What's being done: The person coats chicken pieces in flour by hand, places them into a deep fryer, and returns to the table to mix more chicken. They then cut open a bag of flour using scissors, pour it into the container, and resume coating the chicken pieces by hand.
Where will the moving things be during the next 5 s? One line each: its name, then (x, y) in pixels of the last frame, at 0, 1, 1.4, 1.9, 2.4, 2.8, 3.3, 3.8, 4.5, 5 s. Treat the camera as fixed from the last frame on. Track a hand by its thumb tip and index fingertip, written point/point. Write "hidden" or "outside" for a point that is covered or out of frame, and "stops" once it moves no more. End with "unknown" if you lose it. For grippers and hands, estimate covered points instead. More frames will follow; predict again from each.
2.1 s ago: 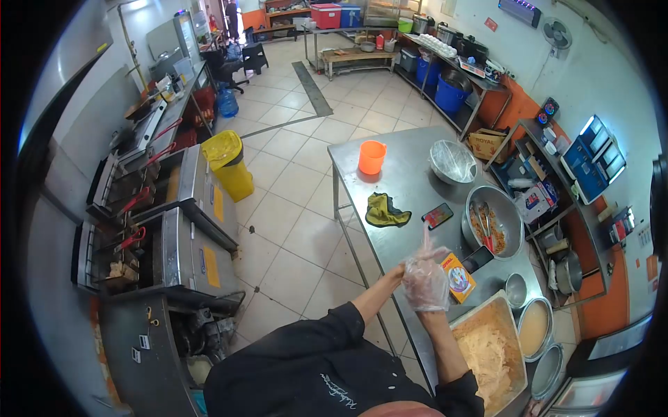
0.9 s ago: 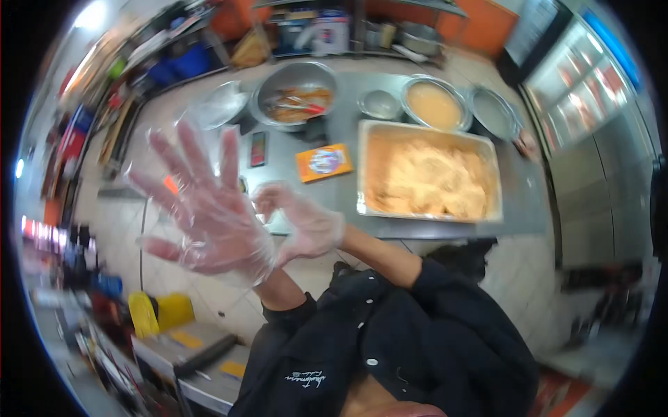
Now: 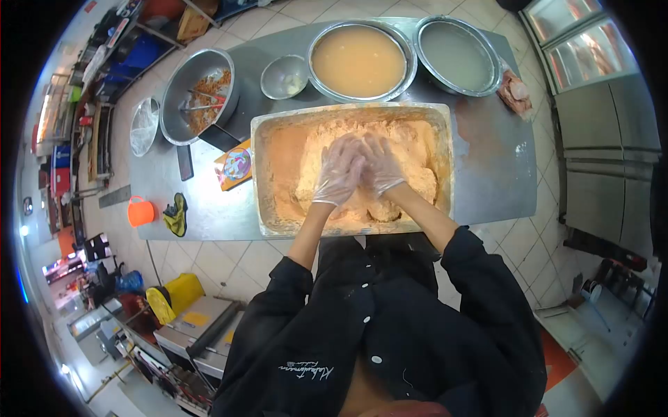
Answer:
pile of flour-coated chicken pieces: (365, 177) (353, 173) (351, 172) (359, 170) (361, 169) (350, 172) (351, 170) (350, 176) (347, 169) (359, 165)
left hand: (359, 160)/(355, 139) (318, 149)/(317, 148) (304, 149)/(302, 149) (329, 124)/(325, 132) (335, 153)/(341, 138) (332, 143)/(317, 127) (302, 162)/(290, 170) (310, 163)/(319, 172) (321, 154)/(314, 154) (317, 174)/(305, 167)
right hand: (357, 173)/(352, 149) (370, 152)/(378, 151) (381, 147)/(403, 143) (382, 126)/(402, 125) (361, 137)/(364, 131) (353, 150)/(368, 145) (393, 170)/(415, 176) (373, 179)/(378, 182) (375, 170)/(391, 159) (397, 160)/(414, 161)

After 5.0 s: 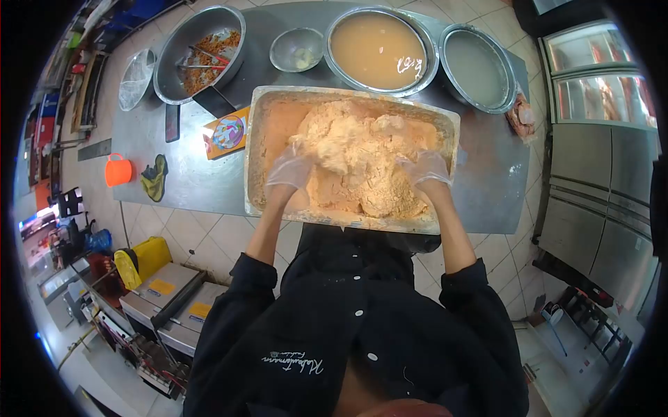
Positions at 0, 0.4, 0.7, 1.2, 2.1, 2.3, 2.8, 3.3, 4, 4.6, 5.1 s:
pile of flour-coated chicken pieces: (360, 156) (359, 159) (355, 156) (348, 153) (352, 155) (351, 154) (351, 152) (353, 149) (345, 154) (353, 150) (354, 149)
left hand: (314, 157)/(302, 147) (319, 152)/(316, 168) (326, 145)/(334, 156) (316, 154)/(325, 159) (350, 195)/(341, 177) (353, 164)/(352, 174) (313, 161)/(318, 168) (306, 158)/(292, 160) (314, 139)/(320, 142) (344, 153)/(334, 143) (318, 152)/(310, 157)
right hand: (401, 159)/(417, 163) (397, 161)/(408, 176) (370, 167)/(388, 174) (371, 166)/(387, 165) (365, 180)/(379, 196) (358, 180)/(363, 187) (399, 172)/(401, 169) (408, 156)/(419, 159) (371, 161)/(375, 162) (385, 162)/(403, 149) (397, 160)/(391, 166)

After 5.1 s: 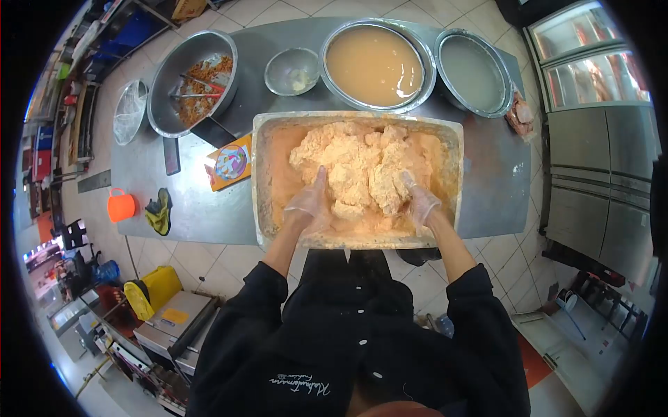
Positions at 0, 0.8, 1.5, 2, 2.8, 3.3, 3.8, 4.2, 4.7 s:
pile of flour-coated chicken pieces: (360, 169) (359, 171) (354, 174) (352, 179) (348, 183) (345, 181) (356, 180) (363, 177) (352, 177)
left hand: (325, 177)/(316, 181) (324, 180)/(310, 172) (312, 141)/(306, 128) (335, 158)/(329, 140) (316, 137)/(289, 133) (305, 131)/(309, 139) (336, 182)/(315, 164) (310, 183)/(310, 180) (312, 168)/(330, 175)
right hand: (404, 176)/(397, 181) (394, 205)/(411, 178) (402, 129)/(407, 136) (382, 176)/(388, 157) (364, 144)/(374, 144) (336, 155)/(340, 155) (379, 196)/(381, 181) (422, 175)/(434, 156) (388, 161)/(385, 162)

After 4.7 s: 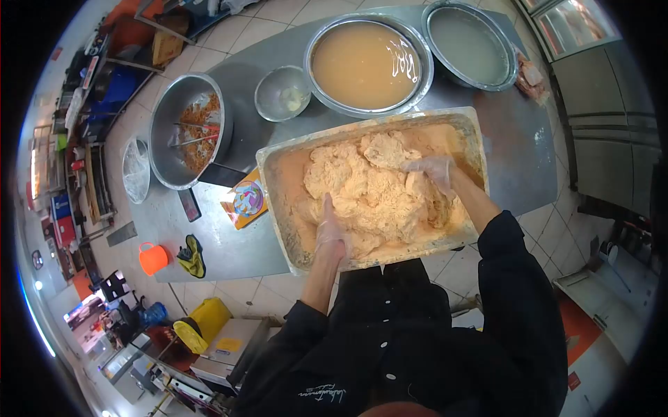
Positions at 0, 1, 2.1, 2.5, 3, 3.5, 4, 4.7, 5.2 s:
pile of flour-coated chicken pieces: (371, 190) (389, 194) (370, 189) (372, 200) (372, 194) (368, 197) (374, 202) (359, 195) (364, 210)
left hand: (328, 191)/(349, 192) (375, 205)/(342, 195) (327, 140)/(328, 144) (340, 209)/(331, 188) (338, 232)/(329, 228) (312, 194)/(327, 194) (331, 221)/(323, 208) (330, 200)/(322, 202) (314, 215)/(319, 206)
right hand: (404, 166)/(402, 165) (423, 191)/(427, 177) (376, 151)/(373, 139) (405, 210)/(395, 191) (428, 153)/(439, 142) (390, 159)/(389, 169) (374, 169)/(379, 169) (375, 234)/(380, 206) (379, 218)/(381, 193)

